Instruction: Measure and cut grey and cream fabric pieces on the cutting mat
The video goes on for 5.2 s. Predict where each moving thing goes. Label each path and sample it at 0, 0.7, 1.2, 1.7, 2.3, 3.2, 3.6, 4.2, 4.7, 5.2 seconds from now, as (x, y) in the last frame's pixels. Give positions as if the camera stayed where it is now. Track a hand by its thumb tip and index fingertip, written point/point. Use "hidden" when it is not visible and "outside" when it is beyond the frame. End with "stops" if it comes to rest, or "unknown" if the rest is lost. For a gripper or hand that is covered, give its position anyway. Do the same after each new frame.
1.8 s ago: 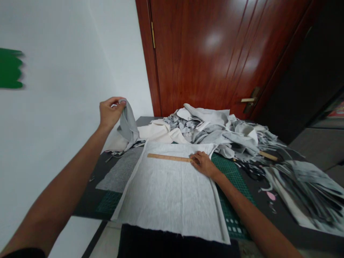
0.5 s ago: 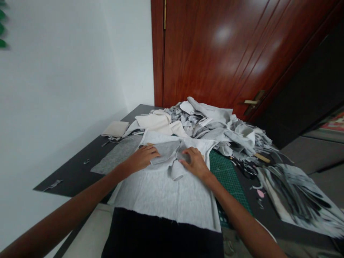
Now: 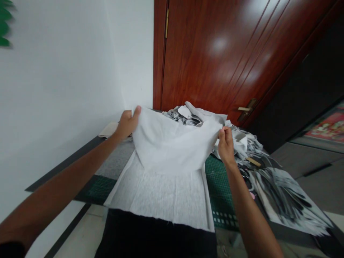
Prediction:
grey fabric piece: (175, 145) (168, 169) (163, 187) stops
wooden ruler: (169, 150) (169, 150) (169, 150) (169, 150) (169, 150) (174, 148) (172, 127) (182, 161) (178, 161) (178, 160)
left hand: (141, 106)/(135, 119) (127, 177)/(129, 181) (103, 204)/(119, 200) (156, 167)/(162, 165) (160, 164)/(166, 156) (161, 148)/(162, 148) (158, 136)/(153, 134) (174, 163)/(172, 162) (168, 160)/(171, 158) (171, 159)/(174, 158)
right hand: (222, 130)/(218, 132) (218, 193)/(216, 197) (218, 224)/(217, 227) (206, 194)/(200, 188) (250, 193)/(248, 192) stops

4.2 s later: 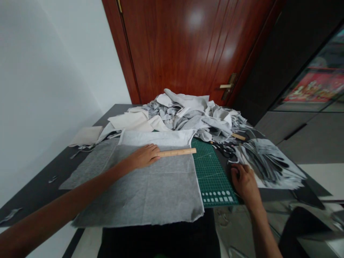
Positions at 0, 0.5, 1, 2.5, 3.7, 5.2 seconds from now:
wooden ruler: (167, 153) (163, 153) (163, 153) (158, 150) stops
left hand: (160, 157)/(158, 156) (154, 156)/(157, 152) (156, 153)/(159, 152) (151, 150)/(153, 151) (151, 151)/(157, 151) (117, 153)/(115, 153)

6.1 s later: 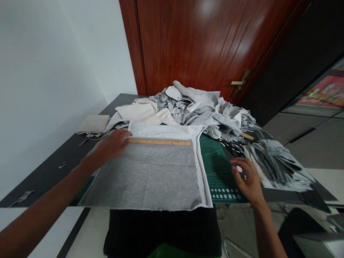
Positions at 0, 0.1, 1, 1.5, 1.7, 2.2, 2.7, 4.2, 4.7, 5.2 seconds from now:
left hand: (129, 139)/(131, 137) (145, 142)/(147, 140) (176, 143)/(179, 141) (176, 143)/(179, 142) (173, 143)/(176, 144) (149, 144)/(158, 144) (153, 143)/(158, 144) stops
right hand: (230, 166)/(228, 163) (214, 165)/(208, 163) (193, 146)/(192, 142) stops

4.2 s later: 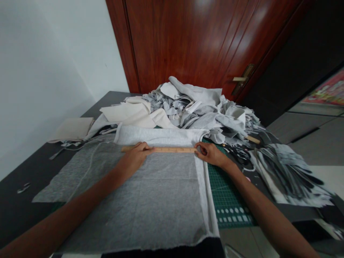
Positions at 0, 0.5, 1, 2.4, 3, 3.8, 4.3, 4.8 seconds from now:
pink tailor's chalk: (248, 179) (248, 179) (248, 179) (248, 179) (211, 165) (161, 146) (152, 147) (154, 145)
right hand: (195, 152)/(194, 150) (196, 152)/(194, 150) (195, 152)/(194, 150) (224, 149)/(220, 146) (250, 182)/(247, 179) (160, 147)/(160, 148) (152, 147)/(151, 148) (154, 146)/(154, 147)

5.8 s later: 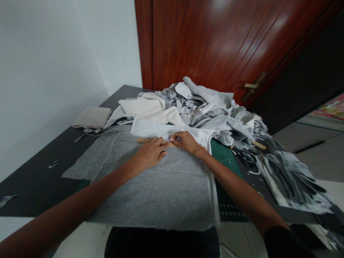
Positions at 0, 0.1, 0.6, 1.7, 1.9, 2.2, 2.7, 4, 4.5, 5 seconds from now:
pink tailor's chalk: (172, 140) (174, 141) (183, 141) (204, 145) (208, 144) (229, 149) hidden (235, 160) stops
left hand: (166, 153)/(169, 146) (166, 153)/(169, 146) (166, 152)/(169, 145) (166, 152)/(169, 146) (166, 152)/(169, 146) (162, 147)/(166, 146) (161, 146)/(166, 143) (153, 141)/(153, 140) stops
right hand: (171, 140)/(170, 142) (172, 141)/(171, 142) (182, 142)/(181, 143) (203, 145)/(203, 147) (206, 144)/(206, 145) (225, 149)/(224, 145) (219, 148)/(214, 147) (199, 144)/(199, 147) (199, 146)/(199, 147) (201, 146)/(197, 147)

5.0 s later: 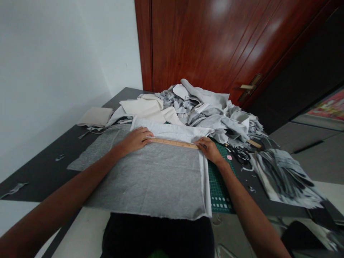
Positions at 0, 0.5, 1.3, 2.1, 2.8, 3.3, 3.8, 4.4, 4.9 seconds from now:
grey fabric piece: (152, 174) (152, 174) (152, 174) (155, 176) (165, 171) (175, 151) (186, 160) (190, 163) (194, 166)
light grey fabric piece: (170, 132) (170, 132) (170, 132) (171, 132) (167, 132) (119, 120) (121, 132) (112, 126) (111, 128)
wooden ruler: (167, 142) (167, 142) (170, 143) (177, 146) (192, 150) (203, 151) (213, 157) (218, 161) (216, 156)
left hand: (152, 140)/(152, 138) (152, 140)/(153, 138) (153, 141)/(152, 139) (138, 132)/(140, 127) (130, 121)/(133, 121) (95, 57)/(90, 65) (123, 99)/(125, 95) (133, 136)/(142, 136) (176, 145)/(184, 140)
right hand: (196, 144)/(193, 145) (196, 146)/(194, 146) (195, 149)/(194, 145) (202, 154)/(201, 150) (221, 160)/(218, 155) (229, 164)/(226, 159) (246, 173)/(244, 167) (248, 177)/(246, 176) (251, 172)/(248, 171)

